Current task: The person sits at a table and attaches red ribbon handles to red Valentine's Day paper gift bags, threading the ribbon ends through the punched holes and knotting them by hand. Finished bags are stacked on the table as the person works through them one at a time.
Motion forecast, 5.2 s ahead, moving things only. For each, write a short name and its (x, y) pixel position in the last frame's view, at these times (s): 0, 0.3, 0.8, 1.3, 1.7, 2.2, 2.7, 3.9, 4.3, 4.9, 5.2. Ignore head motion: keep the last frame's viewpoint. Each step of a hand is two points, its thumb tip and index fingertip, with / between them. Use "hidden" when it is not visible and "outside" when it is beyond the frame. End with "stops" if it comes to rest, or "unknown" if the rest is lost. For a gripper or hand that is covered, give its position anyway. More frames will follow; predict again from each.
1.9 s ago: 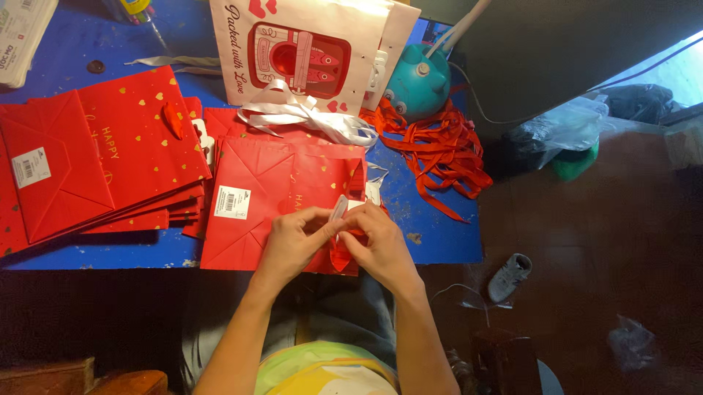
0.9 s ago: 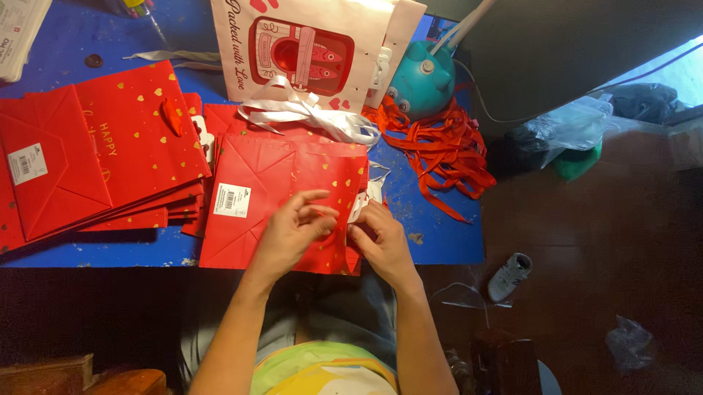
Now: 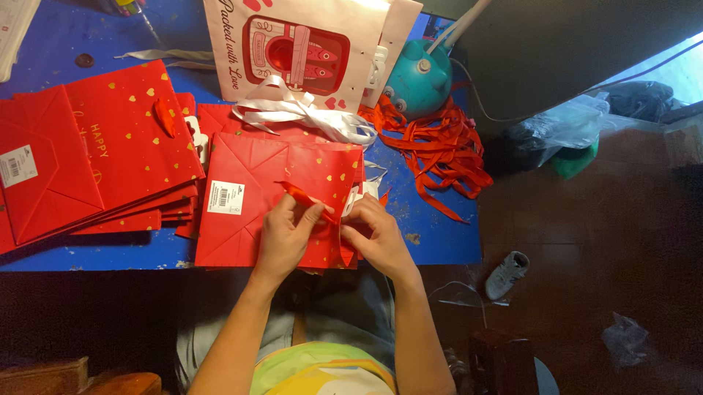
red satin ribbon handle: (308, 201) (310, 206) (303, 203) (287, 202) (296, 209) (297, 211) (284, 197) (303, 206) (329, 221) stops
left hand: (324, 208)/(323, 204) (331, 222)/(330, 214) (333, 224)/(334, 211) (318, 203)/(318, 202) (334, 222)/(332, 213) (329, 221)/(323, 214) (300, 196)/(307, 198) (296, 198)/(301, 168) (335, 185)/(336, 177) (332, 187)/(331, 192) (333, 188)/(331, 198)
right hand: (343, 231)/(347, 222) (343, 229)/(345, 222) (344, 226)/(345, 220) (343, 227)/(343, 219) (344, 228)/(342, 217) (342, 227)/(339, 216) (344, 225)/(341, 211) (354, 218)/(356, 183) (351, 220)/(353, 185) (350, 219)/(351, 185) (351, 219)/(355, 181)

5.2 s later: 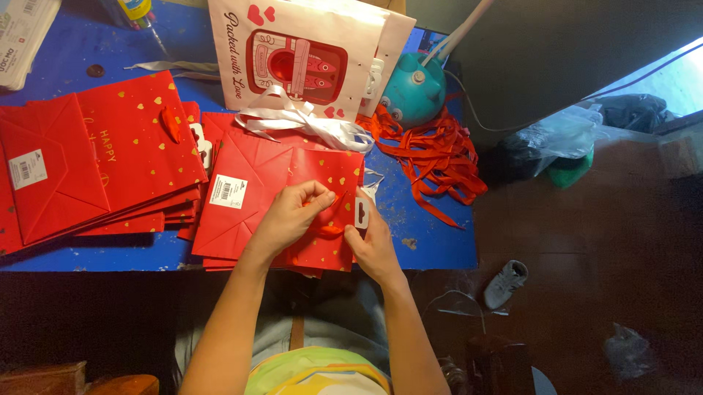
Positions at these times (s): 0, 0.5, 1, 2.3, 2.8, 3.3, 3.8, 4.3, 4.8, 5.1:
left hand: (331, 195)/(329, 205) (334, 190)/(327, 198) (331, 190)/(325, 197) (334, 185)/(326, 192) (334, 186)/(326, 193) (333, 185)/(327, 190) (333, 185)/(326, 191) (334, 186)/(326, 193) (327, 194)/(330, 189) (328, 195)/(328, 183)
right hand: (349, 226)/(353, 188) (346, 229)/(353, 186) (363, 201)/(346, 185) (353, 188)/(353, 184) (347, 191)/(347, 184) (340, 197)/(343, 185) (339, 194)/(340, 186) (342, 192)/(344, 186) (350, 193)/(353, 188) (343, 198)/(345, 182)

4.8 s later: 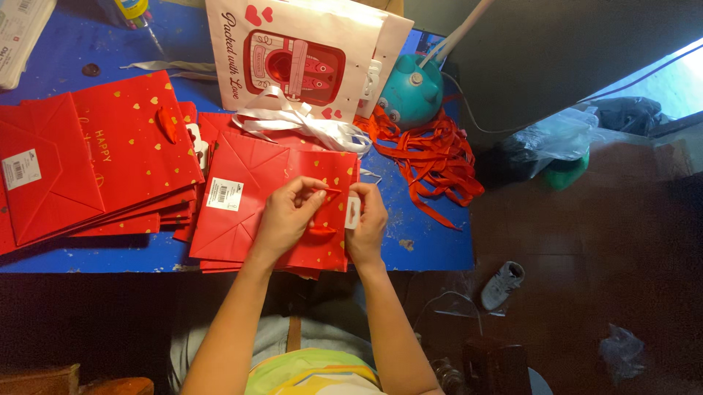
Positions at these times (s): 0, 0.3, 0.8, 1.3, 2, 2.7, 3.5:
red satin ribbon handle: (316, 227) (318, 227) (320, 225) (329, 221) (334, 212) (361, 190) (311, 176)
left hand: (325, 195)/(327, 190) (326, 196)/(325, 185) (326, 194)/(327, 188) (334, 201)/(330, 191) (333, 197)/(329, 192) (359, 227)/(335, 181) (300, 212)/(300, 183)
right hand: (348, 194)/(351, 189) (340, 199)/(343, 183) (342, 205)/(345, 188) (348, 201)/(350, 183) (350, 198)/(355, 179) (393, 190)/(383, 183) (363, 227)/(353, 197)

